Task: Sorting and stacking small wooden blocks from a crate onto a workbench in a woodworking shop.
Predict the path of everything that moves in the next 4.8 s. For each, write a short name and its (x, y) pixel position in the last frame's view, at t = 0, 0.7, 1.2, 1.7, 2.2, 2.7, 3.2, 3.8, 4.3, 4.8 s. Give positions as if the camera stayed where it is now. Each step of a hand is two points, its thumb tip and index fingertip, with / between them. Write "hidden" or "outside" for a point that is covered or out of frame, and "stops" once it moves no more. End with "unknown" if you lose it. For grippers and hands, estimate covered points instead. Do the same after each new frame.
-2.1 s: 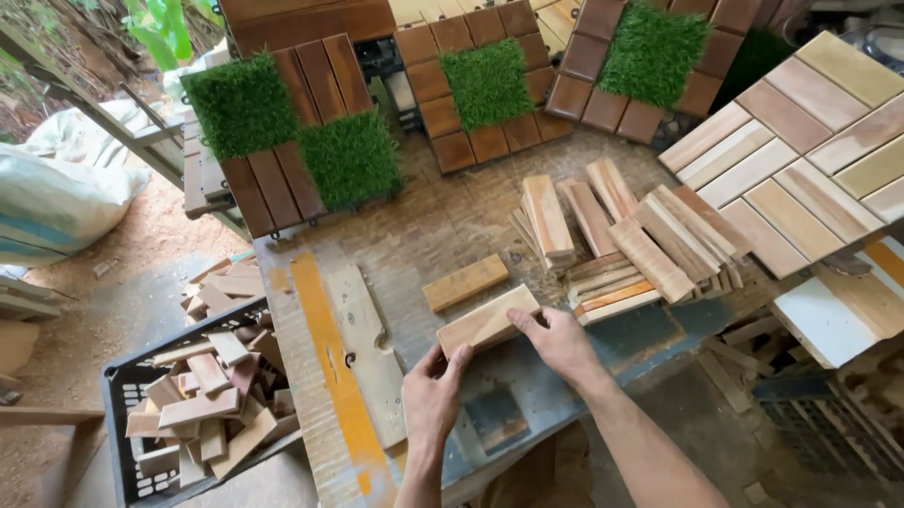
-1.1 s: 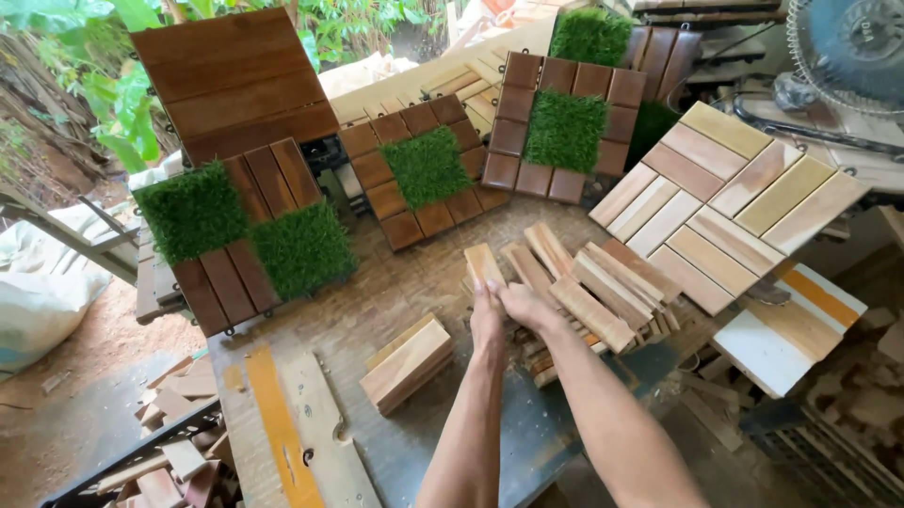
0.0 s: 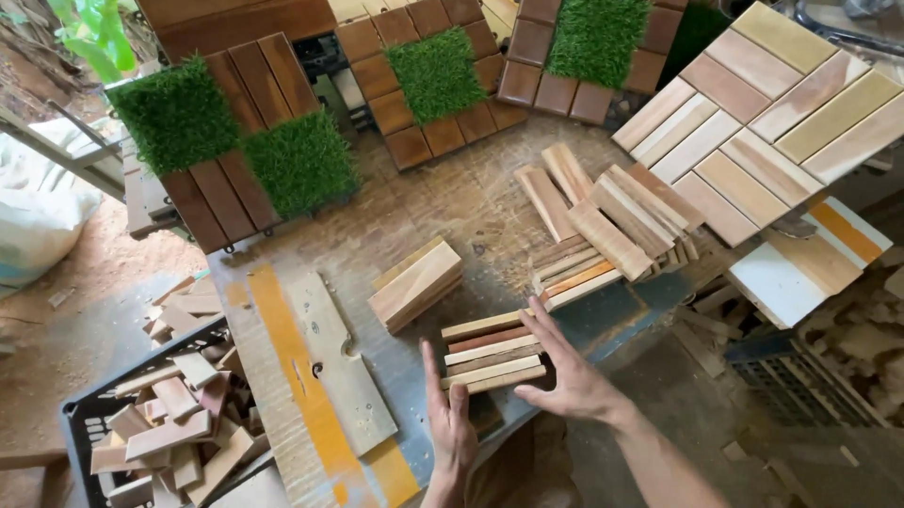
bundle of mixed-tone wooden slats: (493, 353) (475, 374) (456, 349) (436, 314) (434, 299) stops
bundle of tan wooden slats: (626, 222) (626, 222) (626, 222) (626, 222) (626, 222) (629, 208) (612, 246) (612, 246) (612, 242) (593, 231)
single reddish-brown slat: (665, 196) (665, 196) (665, 196) (665, 196) (665, 196) (665, 196) (665, 196) (641, 188) hidden hidden
left hand: (455, 384)/(424, 343) (471, 430)/(412, 374) (438, 372)/(401, 362) (415, 340)/(421, 343) (556, 335)/(535, 307) (607, 243)/(587, 219) (612, 281)/(578, 200) (605, 280)/(558, 193) (603, 279)/(571, 195) (599, 270)/(548, 188)
right hand: (513, 392)/(519, 309) (527, 391)/(509, 310) (476, 339)/(493, 288) (454, 310)/(470, 305) (607, 271)/(665, 233) (634, 245)/(651, 205) (629, 280)/(623, 230) (652, 216)/(649, 196) (657, 219)/(641, 192) (639, 208)/(637, 190)

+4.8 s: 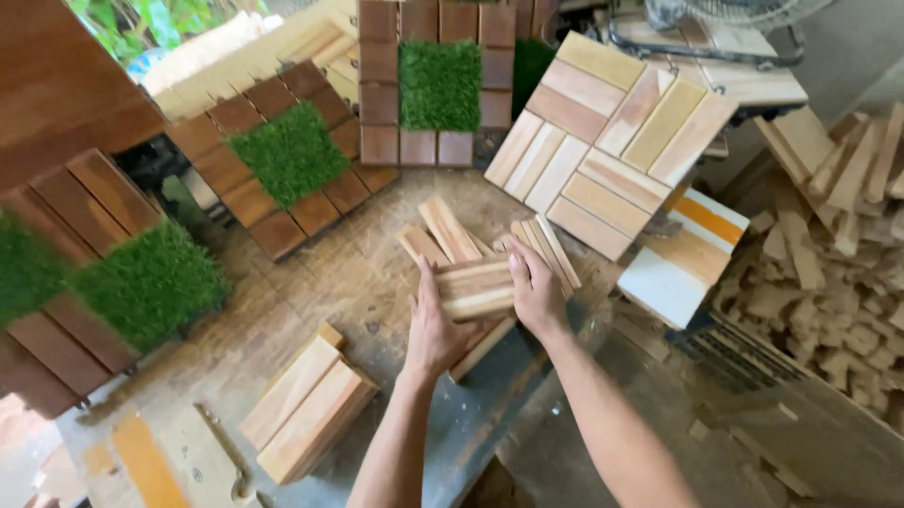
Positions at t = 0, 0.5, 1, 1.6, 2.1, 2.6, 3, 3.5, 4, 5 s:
bundle of tan wooden slats: (475, 288) (480, 288) (483, 285) (363, 479) (334, 451) (343, 440) (321, 429) (310, 419) stops
bundle of slats with one orange slat: (482, 343) (482, 343) (482, 343) (482, 343) (482, 343) (482, 343) (482, 343) (482, 343) (477, 326) (464, 364)
left hand: (488, 327)/(419, 255) (482, 330)/(418, 264) (489, 327)/(428, 265) (363, 504)/(354, 493) (307, 483)/(305, 485) (331, 502)/(336, 488) (317, 486)/(316, 481) (477, 405)/(410, 364) (481, 380)/(415, 311) (473, 410)/(400, 359)
right hand: (512, 255)/(508, 235) (521, 257)/(522, 232) (519, 261)/(520, 232) (403, 452)/(394, 389) (361, 409)/(377, 374) (404, 424)/(398, 391) (378, 414)/(378, 381) (487, 372)/(475, 344) (524, 346)/(529, 316) (515, 371)/(487, 295)

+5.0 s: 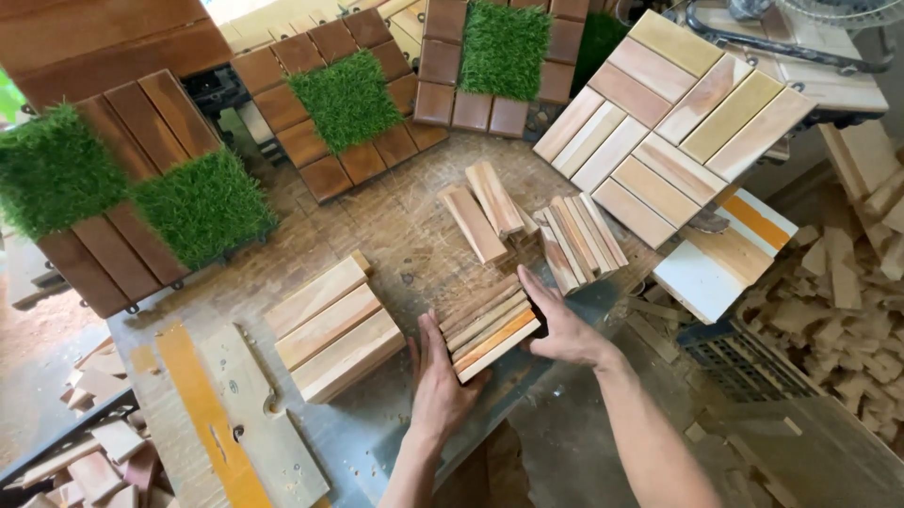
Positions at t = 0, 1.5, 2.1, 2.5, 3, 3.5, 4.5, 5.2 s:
bundle of slats with one orange slat: (489, 327) (365, 387) (360, 380) (382, 377) (349, 390) (353, 382) stops
bundle of dark-streaked wooden slats: (581, 240) (581, 240) (581, 240) (581, 240) (581, 240) (581, 240) (511, 323) (504, 316)
left hand: (490, 373)/(427, 314) (339, 403)/(346, 428) (408, 439)/(340, 428) (393, 415)/(349, 399) (338, 430)/(286, 419) (523, 363)/(496, 325) (482, 327)/(446, 299) (511, 337)/(443, 301)
right hand: (537, 342)/(519, 265) (389, 371)/(405, 349) (483, 325)/(515, 286) (500, 320)/(518, 279) (389, 393)/(396, 328) (538, 298)/(595, 252) (557, 348)/(512, 295) (547, 340)/(533, 259)

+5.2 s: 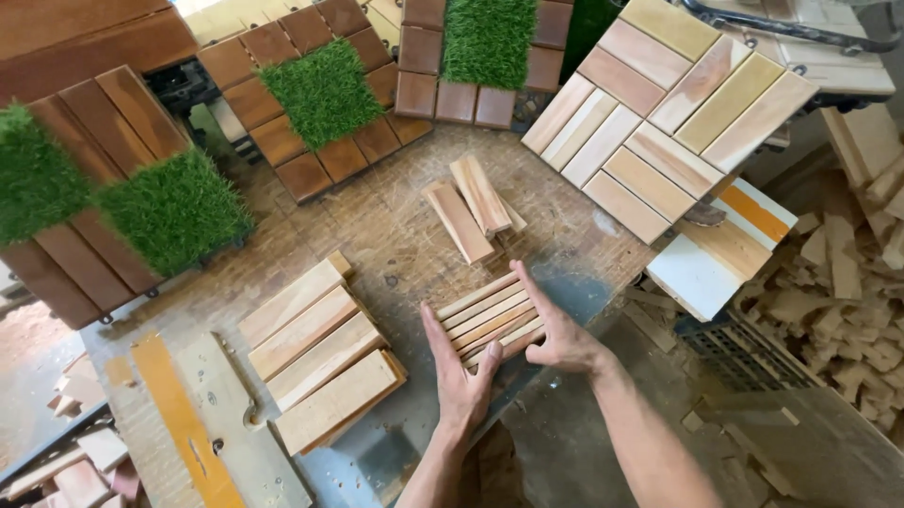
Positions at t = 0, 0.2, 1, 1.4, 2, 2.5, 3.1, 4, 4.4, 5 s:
bundle of dark-streaked wooden slats: (490, 320) (492, 328) (393, 481) (365, 456) (355, 426) (350, 399) stops
small stack of pinkish wooden slats: (458, 222) (458, 222) (458, 222) (458, 222) (458, 222) (458, 222) (461, 221) (461, 264) (461, 263) (473, 273)
small stack of light streaked slats: (480, 195) (480, 195) (480, 195) (480, 195) (480, 195) (480, 195) (482, 194) (510, 229) (513, 236) (506, 261)
left hand: (496, 344)/(427, 306) (511, 382)/(432, 314) outside/(322, 480) (329, 480)/(356, 480) (334, 475)/(339, 474) (341, 462)/(325, 460) (471, 237)/(441, 245) (469, 248)/(432, 245) (478, 258)/(420, 242) (497, 271)/(460, 243)
right hand: (535, 344)/(519, 261) (535, 346)/(516, 264) outside/(425, 383) (378, 430)/(414, 366) (384, 419)/(421, 369) (393, 383)/(419, 335) (493, 195)/(493, 194) (512, 252)/(514, 208) (510, 262)/(502, 227) (491, 279)/(497, 235)

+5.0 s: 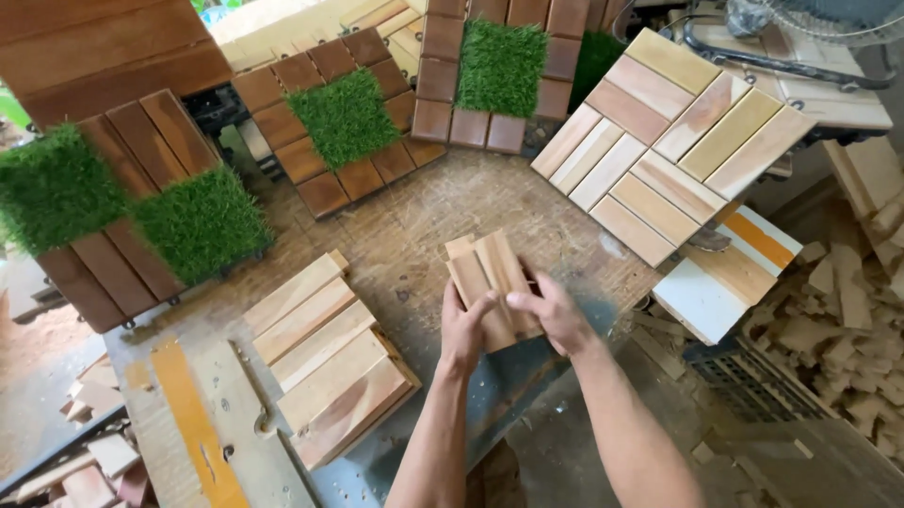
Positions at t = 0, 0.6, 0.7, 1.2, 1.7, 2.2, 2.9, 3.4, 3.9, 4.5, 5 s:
small stack of pinkish wooden slats: (477, 294) (489, 305) (490, 304) (481, 308) (460, 324) (468, 332) (478, 329) (477, 488) (403, 488) (413, 506) (379, 444)
small stack of light streaked slats: (508, 282) (523, 290) (523, 290) (508, 291) (506, 278) (492, 316) (513, 314) (474, 454) (386, 446) (369, 453) hidden
left hand: (500, 293)/(465, 265) (521, 323)/(485, 272) (523, 320)/(488, 272) (502, 278)/(486, 286) (460, 291)/(447, 307) (478, 317)/(454, 297) (509, 348)/(474, 300) (463, 463)/(466, 460) (374, 488)/(402, 457) (392, 503)/(404, 487) (377, 470)/(421, 500)
right hand: (494, 299)/(501, 258) (510, 322)/(509, 286) (511, 323)/(511, 288) (508, 321)/(504, 264) (517, 311)/(528, 262) (489, 340)/(488, 284) (502, 352)/(499, 295) (491, 463)/(461, 413) (413, 431)/(420, 385) (400, 424)/(432, 366) (406, 423)/(422, 382)

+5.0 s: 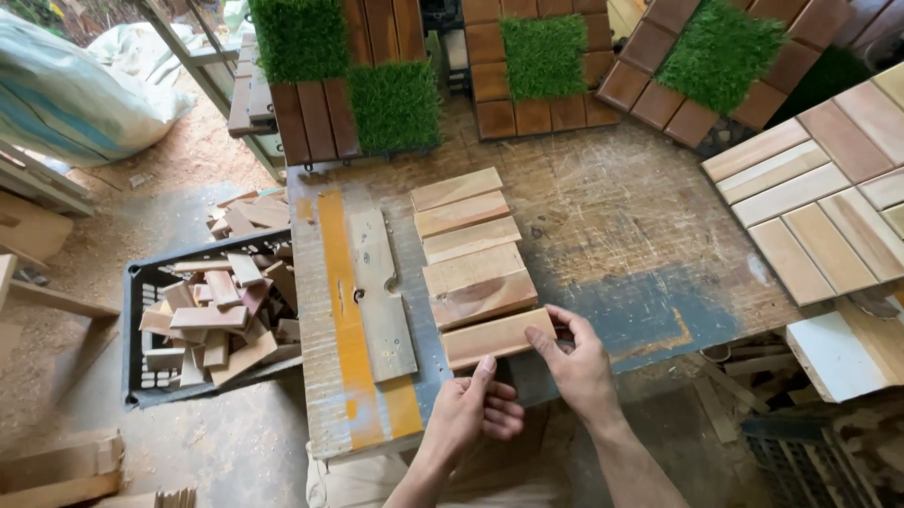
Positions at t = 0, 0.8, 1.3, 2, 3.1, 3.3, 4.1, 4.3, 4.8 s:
left hand: (491, 357)/(515, 399) (415, 355)/(402, 298) (409, 265)/(410, 238) (398, 216)/(406, 188) (414, 286)/(421, 254) (415, 331)/(423, 284) (399, 278)/(410, 248) (402, 233)/(408, 207) (395, 229)/(402, 204)
right hand: (532, 329)/(547, 307) (578, 301)/(551, 276) (515, 204)/(502, 199) (502, 179)/(495, 183) (533, 223)/(503, 210) (553, 267)/(517, 248) (546, 268)/(517, 240) (544, 255)/(522, 230) (526, 202)/(507, 185)

